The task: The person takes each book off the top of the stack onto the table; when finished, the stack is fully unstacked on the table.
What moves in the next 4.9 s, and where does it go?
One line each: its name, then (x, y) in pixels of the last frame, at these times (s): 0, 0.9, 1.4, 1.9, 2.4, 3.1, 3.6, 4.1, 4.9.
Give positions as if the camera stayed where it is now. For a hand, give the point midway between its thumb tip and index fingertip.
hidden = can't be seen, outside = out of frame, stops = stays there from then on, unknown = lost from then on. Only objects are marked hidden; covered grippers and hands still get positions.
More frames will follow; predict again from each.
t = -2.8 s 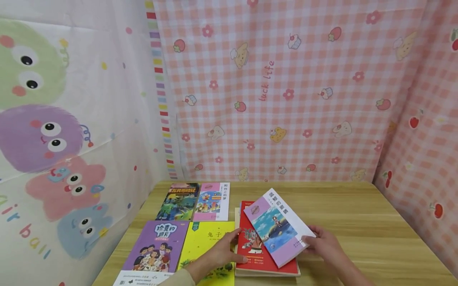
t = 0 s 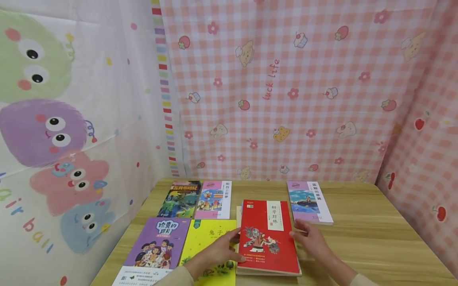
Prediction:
red book: (268, 235) (275, 234) (274, 234) (276, 235) (279, 236) (287, 225) (299, 214) (317, 204) hidden
right hand: (289, 222) (288, 234) (291, 237) (291, 239) (296, 241) (302, 227) (314, 218) (330, 209) unknown

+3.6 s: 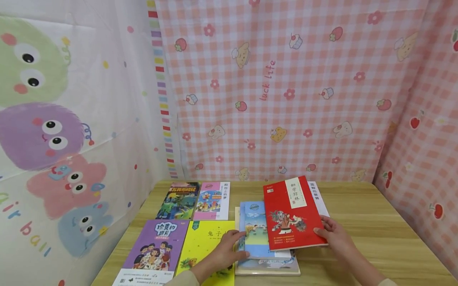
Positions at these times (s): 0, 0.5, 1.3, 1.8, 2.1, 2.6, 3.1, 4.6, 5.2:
red book: (294, 212) (312, 204) hidden hidden (350, 206) stops
small blue book with white title strip: (258, 230) (258, 230) (258, 230) (258, 230) (258, 230) (258, 230) (258, 230) (271, 230) (279, 234)
right hand: (311, 217) (328, 208) unknown

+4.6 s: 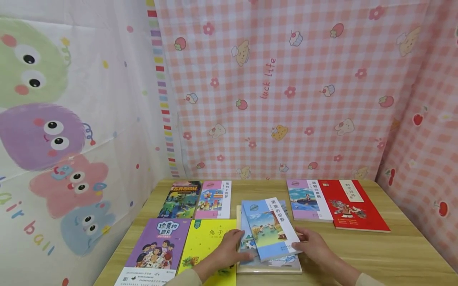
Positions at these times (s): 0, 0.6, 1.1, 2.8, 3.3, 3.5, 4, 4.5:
small blue book with white title strip: (270, 229) (279, 233) (285, 240) hidden (325, 255) stops
right hand: (290, 233) (295, 237) (302, 243) unknown

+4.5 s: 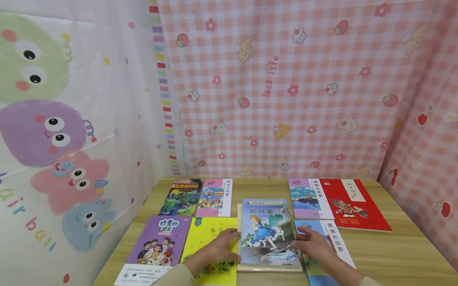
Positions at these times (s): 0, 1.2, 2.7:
fairy tale book with girl in blue dress: (268, 232) (271, 230) (296, 234)
right hand: (290, 231) (287, 222) (312, 227)

